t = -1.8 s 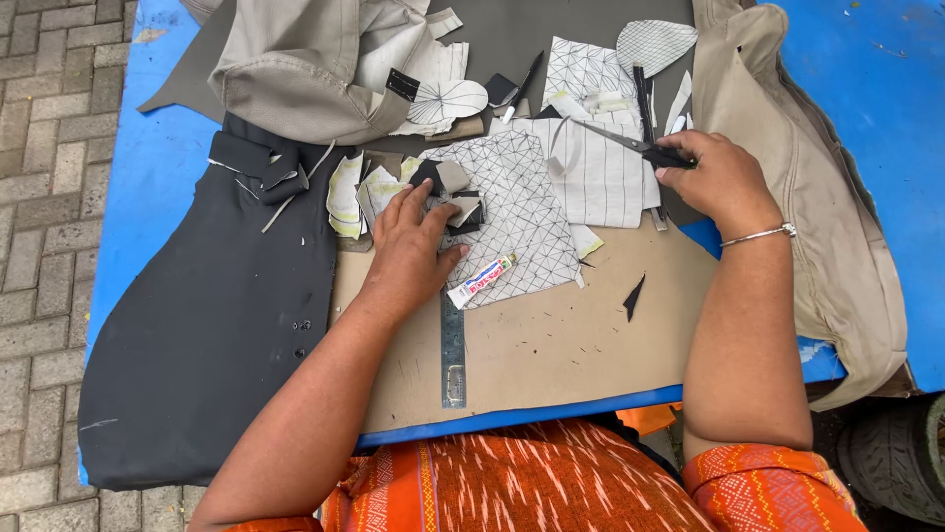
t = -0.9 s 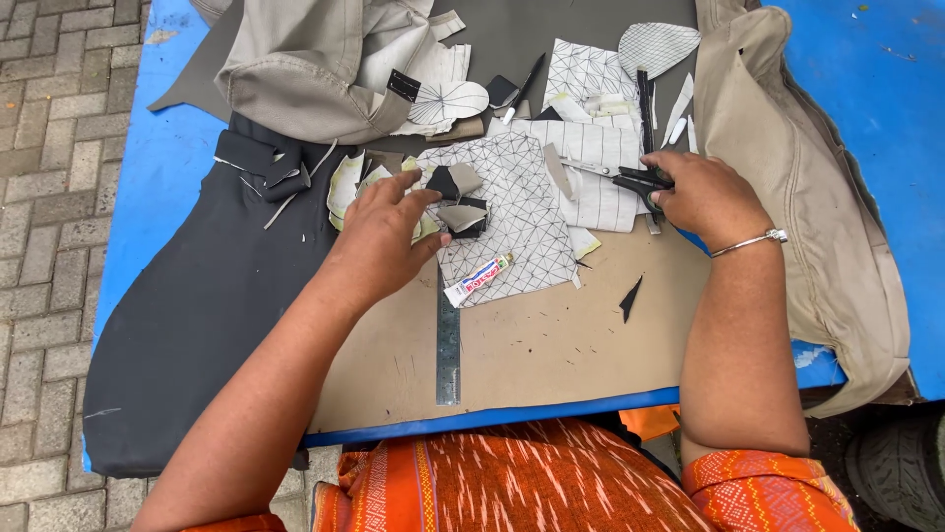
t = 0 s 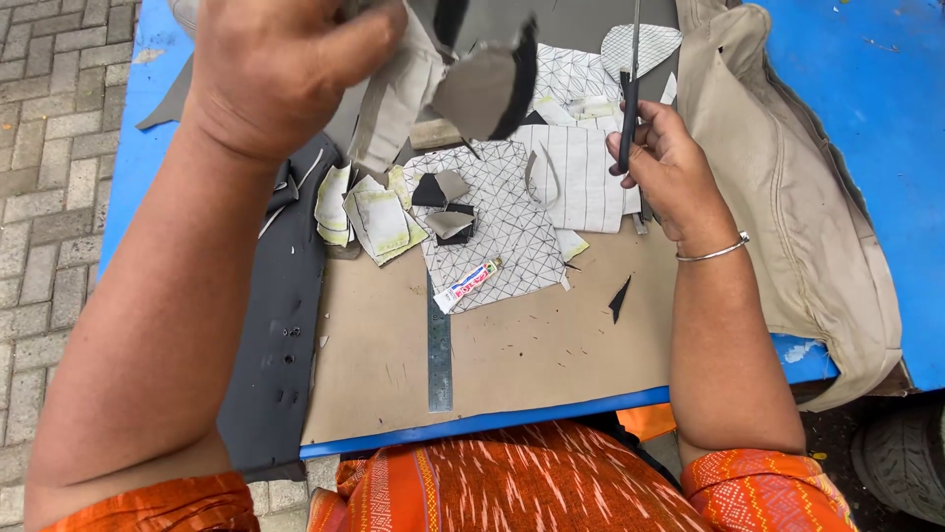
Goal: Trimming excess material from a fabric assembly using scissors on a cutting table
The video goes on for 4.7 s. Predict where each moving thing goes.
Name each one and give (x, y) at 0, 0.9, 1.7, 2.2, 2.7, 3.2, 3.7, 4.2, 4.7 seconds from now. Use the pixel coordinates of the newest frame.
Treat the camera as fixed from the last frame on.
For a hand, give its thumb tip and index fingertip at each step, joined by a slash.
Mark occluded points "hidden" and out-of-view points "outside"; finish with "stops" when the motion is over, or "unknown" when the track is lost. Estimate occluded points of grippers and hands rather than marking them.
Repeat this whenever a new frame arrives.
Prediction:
black-handled scissors: (632, 86) (551, 113) (566, 134) (571, 101) (589, 105) (586, 96) (577, 76) (643, 46) (661, 95)
light beige stitched fabric cover: hidden (429, 156) (382, 117) (419, 147) (439, 155) (426, 137) (415, 134) (418, 124) (442, 67)
right hand: (612, 141)/(622, 109) (521, 164)/(557, 119) (484, 154)/(536, 98) (500, 138)/(535, 103) (519, 126)/(550, 101) (514, 124)/(542, 99) (511, 107)/(541, 79) (576, 101)/(597, 59) (574, 120)/(624, 75)

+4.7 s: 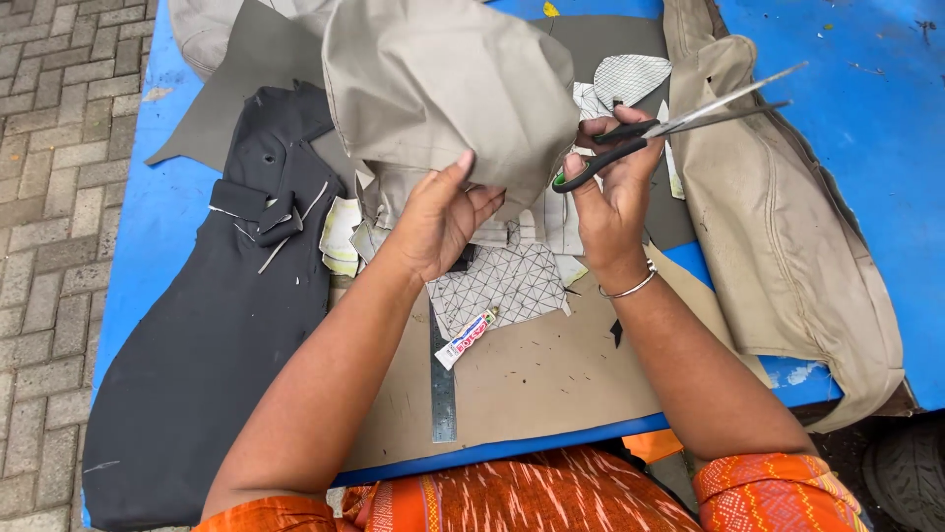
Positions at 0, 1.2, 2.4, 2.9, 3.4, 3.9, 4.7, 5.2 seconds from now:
black-handled scissors: (653, 132) (474, 227) (482, 202) (480, 199) (475, 201) (473, 205) (481, 197) (484, 194)
light beige stitched fabric cover: (443, 106) (360, 130) (377, 139) (370, 140) (363, 138) (364, 143) stops
left hand: (476, 167)/(485, 146) (372, 118)/(386, 107) (452, 150)/(429, 140) (449, 146)/(441, 140) (442, 147)/(435, 138) (444, 155)/(434, 144) (468, 168)/(444, 146) (468, 180)/(448, 159)
right hand: (570, 155)/(617, 112) (496, 267)/(463, 270) (481, 234)/(461, 232) (485, 234)/(460, 232) (473, 240)/(464, 240) (466, 245)/(460, 243) (479, 229)/(463, 234) (481, 224)/(472, 233)

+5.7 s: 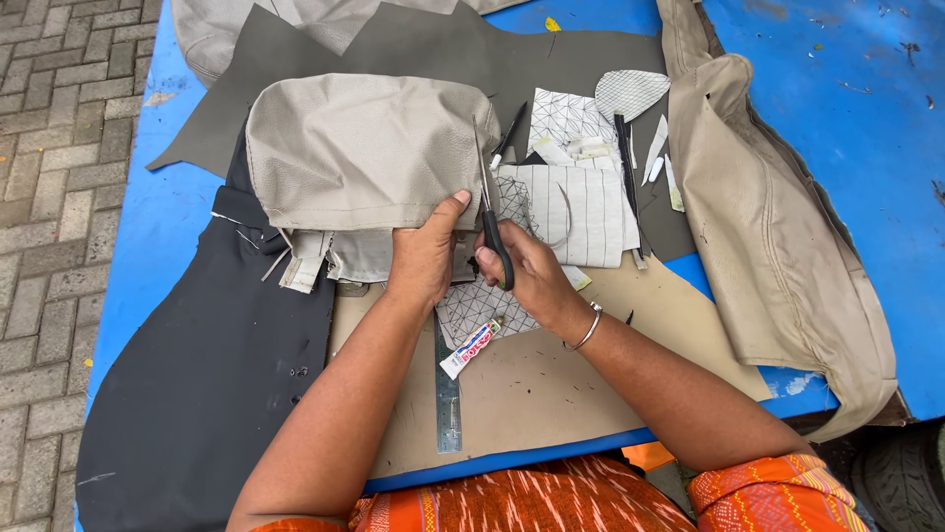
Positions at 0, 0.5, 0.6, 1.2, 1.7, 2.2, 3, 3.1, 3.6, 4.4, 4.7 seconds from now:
black-handled scissors: (489, 211) (490, 208) (492, 208) (499, 197) (502, 196) (514, 187) (523, 178) (520, 178) (526, 179) (514, 193) (501, 213)
light beige stitched fabric cover: (369, 157) (371, 157) (371, 157) (375, 159) (377, 159) (385, 156) (398, 152) (396, 153) (407, 148) (417, 144) (409, 159)
left hand: (469, 191)/(449, 170) (478, 209)/(458, 186) (475, 208)/(455, 184) (479, 222)/(461, 189) (476, 225)/(463, 192) (483, 232)/(470, 192) (483, 238)/(475, 198) (483, 240)/(476, 199) (468, 245)/(466, 208) (460, 247)/(463, 192) (513, 291)/(513, 234)
right hand: (478, 249)/(474, 249) (487, 238)/(478, 247) (485, 239)/(476, 247) (499, 222)/(480, 239) (500, 222)/(485, 237) (517, 206)/(493, 226) (522, 203)/(503, 222) (521, 203)/(502, 220) (542, 194)/(501, 218) (509, 219)/(491, 228) (487, 242)/(480, 242)

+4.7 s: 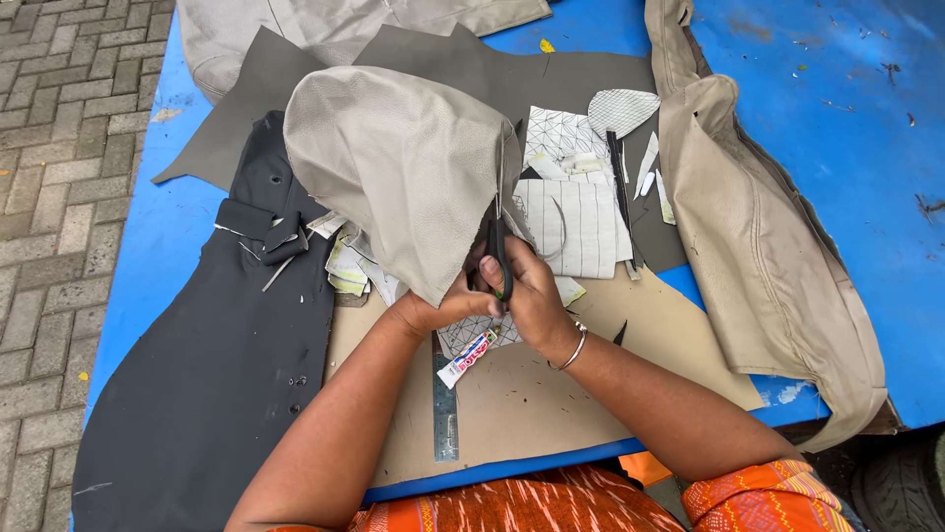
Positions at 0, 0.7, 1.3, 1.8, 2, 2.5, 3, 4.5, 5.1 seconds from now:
black-handled scissors: (498, 222) (477, 240) (493, 237) (493, 237) (474, 246) (482, 227) (487, 231) (480, 237) (475, 236)
left hand: (510, 298)/(510, 243) (468, 212)/(481, 246) (483, 222)/(492, 243) (484, 217)/(492, 232) (455, 202)/(460, 213) (478, 211)/(481, 227) (473, 212)/(476, 228) (469, 209)/(477, 237) (464, 215)/(469, 215)
right hand: (484, 249)/(478, 250) (477, 278)/(458, 286) (497, 273)/(467, 271) (491, 266)/(468, 268) (463, 285)/(455, 277) (470, 263)/(460, 244) (485, 259)/(462, 259) (477, 272)/(458, 266) (477, 271)/(464, 270)

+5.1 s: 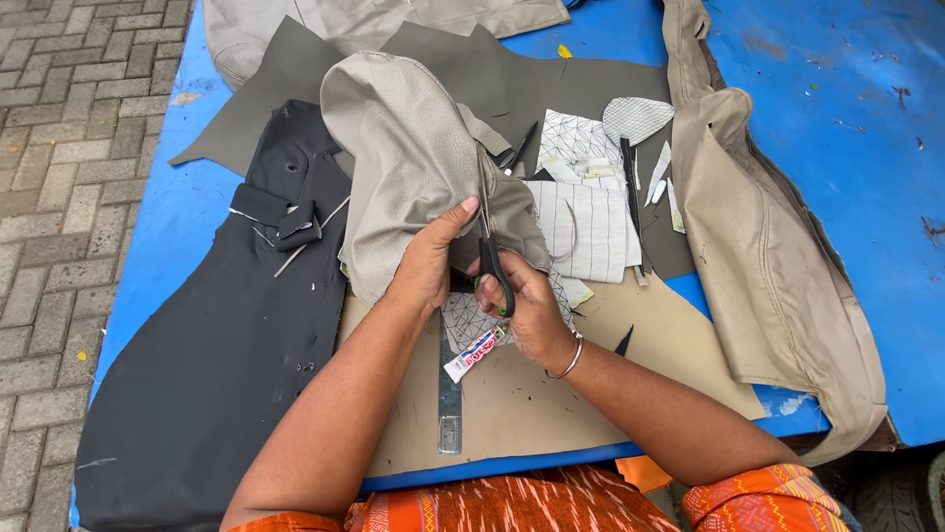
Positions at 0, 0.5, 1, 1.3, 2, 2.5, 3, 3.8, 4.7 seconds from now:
left hand: (474, 215)/(478, 215) (481, 225)/(484, 220) (468, 193)/(471, 188) (473, 209)/(471, 197) (466, 209)/(466, 193) (464, 206)/(468, 194) (472, 218)/(472, 205) (467, 199)/(469, 205) (455, 222)/(457, 215)

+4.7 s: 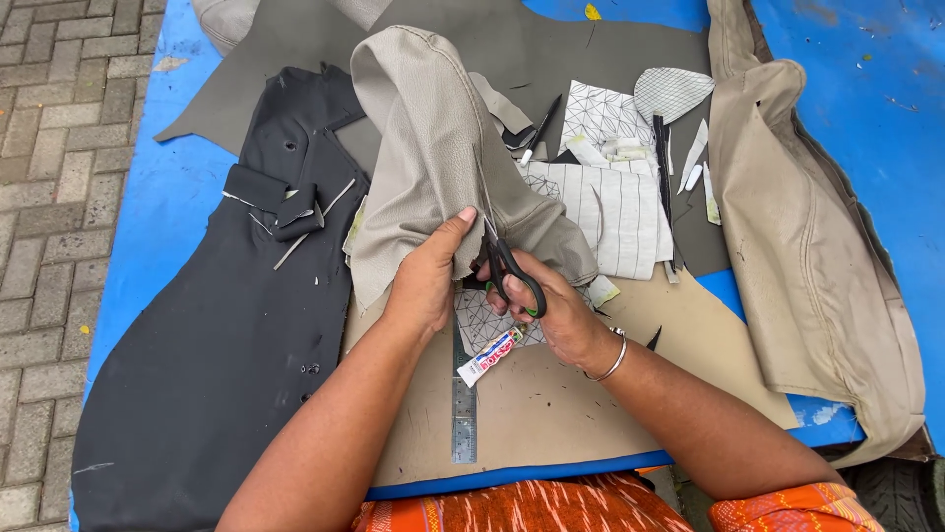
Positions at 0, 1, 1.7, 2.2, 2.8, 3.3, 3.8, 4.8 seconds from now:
black-handled scissors: (493, 239) (504, 234) (519, 224) (514, 222) (487, 239) (483, 245) (489, 246) (497, 240)
left hand: (475, 214)/(476, 203) (492, 225)/(487, 210) (509, 230)/(499, 215) (511, 208)/(483, 212) (455, 193)/(470, 198) (451, 194)/(467, 198) (459, 193)/(475, 197) (472, 204)/(481, 197)
right hand: (507, 277)/(484, 267) (511, 272)/(492, 267) (524, 263)/(504, 257) (514, 264)/(506, 257) (481, 290)/(482, 273) (482, 288)/(474, 274) (492, 288)/(479, 281) (500, 284)/(489, 277)

